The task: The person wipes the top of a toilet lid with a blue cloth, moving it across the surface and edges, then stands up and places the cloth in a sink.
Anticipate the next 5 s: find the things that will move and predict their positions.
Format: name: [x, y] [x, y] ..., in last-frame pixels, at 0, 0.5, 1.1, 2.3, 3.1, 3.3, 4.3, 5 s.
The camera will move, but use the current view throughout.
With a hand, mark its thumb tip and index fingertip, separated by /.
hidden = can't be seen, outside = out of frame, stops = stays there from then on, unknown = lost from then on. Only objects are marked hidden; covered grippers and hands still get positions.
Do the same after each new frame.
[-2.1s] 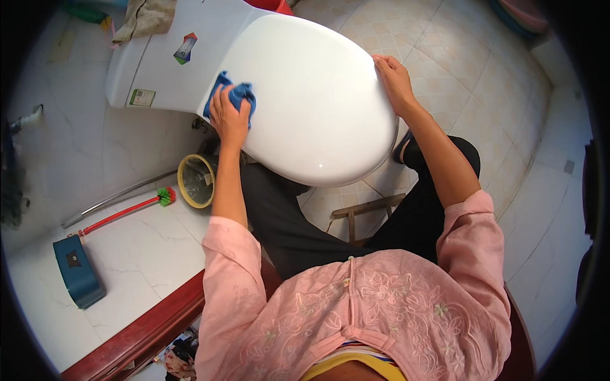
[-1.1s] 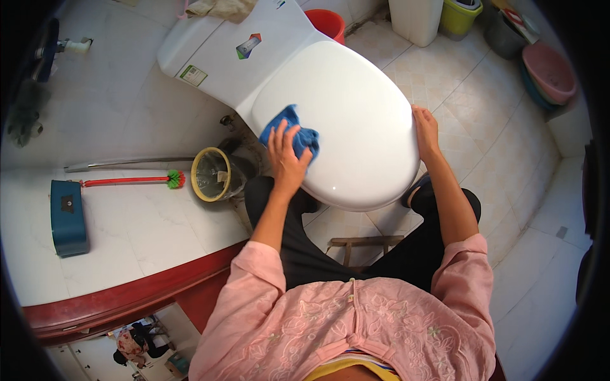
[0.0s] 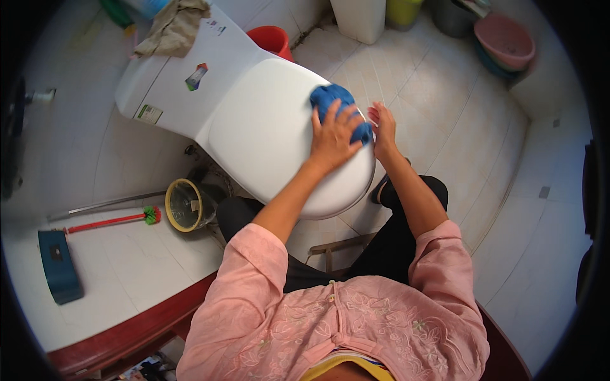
blue cloth: [339, 110] [335, 172] [313, 150] [333, 174] [343, 114] [343, 118] [365, 175] [338, 181]
left hand: [357, 143]/[361, 121] [333, 180]/[335, 175] [263, 143]/[245, 127] [254, 141]/[241, 127] [254, 141]/[234, 131] [253, 139]/[233, 130] [255, 139]/[234, 129] [258, 137]/[237, 127]
right hand: [380, 104]/[374, 102] [334, 176]/[329, 149] [298, 144]/[295, 119] [329, 170]/[330, 147] [341, 87]/[346, 84] [346, 96]/[352, 90] [376, 161]/[378, 146] [340, 180]/[336, 161]

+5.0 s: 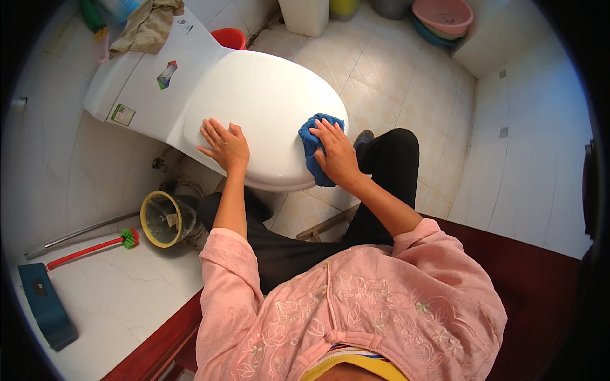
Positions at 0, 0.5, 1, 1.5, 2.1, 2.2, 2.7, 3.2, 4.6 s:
blue cloth: [318, 149] [288, 100] [287, 121] [279, 105] [209, 112] [203, 124] [238, 168] [289, 168] [298, 154]
left hand: [231, 126]/[209, 120] [236, 129]/[214, 121] [236, 127]/[214, 120] [258, 129]/[248, 107] [236, 132]/[220, 110] [228, 131]/[206, 110] [192, 124]/[179, 118] [231, 128]/[221, 111] [233, 134]/[224, 117]
right hand: [319, 148]/[313, 131] [277, 81]/[275, 73] [272, 123]/[274, 98] [259, 92]/[259, 80] [192, 110]/[189, 102] [191, 126]/[184, 118] [219, 167]/[207, 158] [290, 166]/[280, 157] [291, 147]/[286, 128]

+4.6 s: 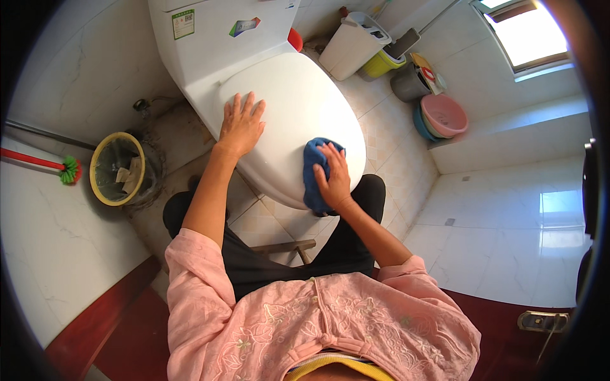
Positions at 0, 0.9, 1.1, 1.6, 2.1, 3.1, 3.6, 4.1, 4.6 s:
blue cloth: [319, 175] [295, 185] [326, 186] [336, 117] [270, 84] [259, 173] [314, 193] [296, 95] [286, 83]
left hand: [262, 124]/[261, 102] [249, 122]/[258, 103] [250, 123]/[257, 104] [300, 157]/[307, 146] [330, 198]/[332, 191] [343, 251]/[358, 246] [292, 140]/[297, 119] [281, 143]/[275, 117] [279, 144]/[272, 119]
right hand: [316, 166]/[320, 148] [297, 202]/[287, 186] [338, 176]/[338, 158] [346, 97]/[352, 94] [267, 59]/[270, 50] [255, 186]/[245, 174] [319, 189]/[314, 178] [304, 71]/[308, 63] [286, 63]/[290, 54]

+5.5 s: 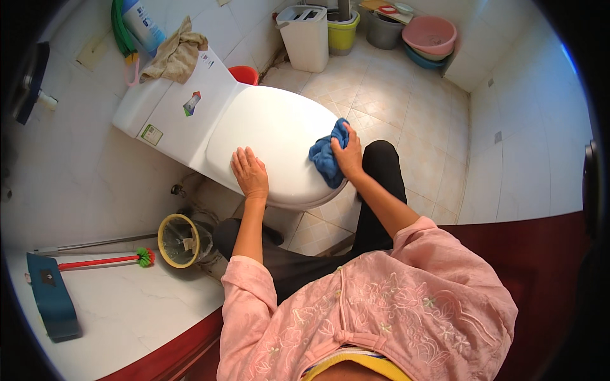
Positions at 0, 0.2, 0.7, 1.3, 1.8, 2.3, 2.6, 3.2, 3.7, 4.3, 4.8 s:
blue cloth: [328, 154] [325, 177] [327, 209] [312, 163] [310, 135] [310, 132] [310, 163] [316, 117] [341, 144] [310, 133] [295, 161]
left hand: [257, 159]/[247, 148] [262, 166]/[253, 152] [273, 196]/[264, 177] [264, 193]/[263, 180] [248, 155]/[239, 143] [247, 155]/[238, 143] unknown
right hand: [333, 140]/[345, 124] [329, 174]/[342, 154] [344, 192]/[326, 182] [298, 192]/[288, 185] [299, 150]/[287, 141] [290, 151]/[280, 139] [307, 187]/[292, 181] [303, 112]/[300, 99] [330, 166]/[331, 145] [287, 115]/[282, 102] [287, 183]/[276, 172]

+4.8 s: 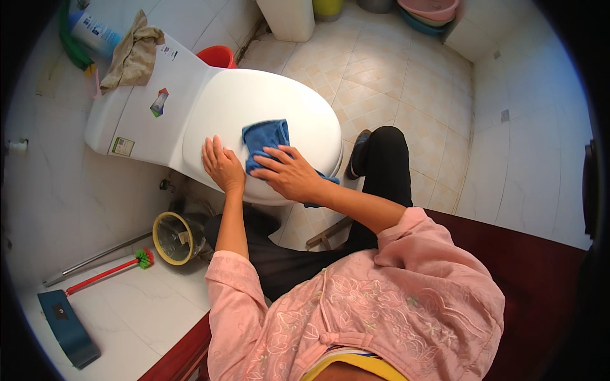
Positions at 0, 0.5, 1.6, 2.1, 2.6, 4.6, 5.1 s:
blue cloth: [276, 155] [298, 124] [320, 199] [310, 129] [283, 161] [299, 154] [297, 113]
right hand: [270, 179]/[256, 170] [273, 94]/[274, 77] [311, 200]/[318, 180] [297, 129]/[299, 104] [285, 168]/[271, 156] [297, 147]/[286, 131] [286, 87]/[289, 71]

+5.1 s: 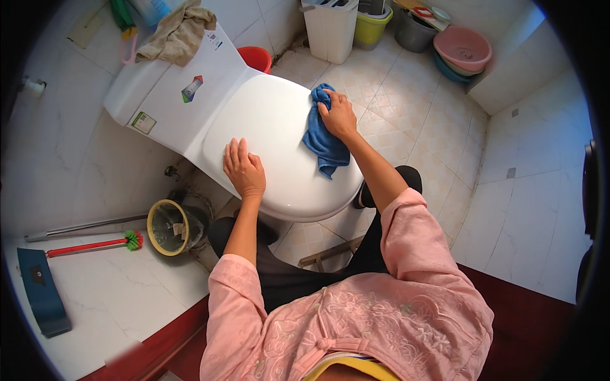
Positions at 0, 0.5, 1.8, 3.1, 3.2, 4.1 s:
blue cloth: [324, 133] [343, 170] [282, 100] [318, 156] [316, 165] [297, 124]
right hand: [319, 105]/[326, 90] [349, 151]/[362, 135] [253, 93]/[249, 81] [311, 175]/[304, 158] [309, 185]/[300, 170] [276, 123]/[271, 110]

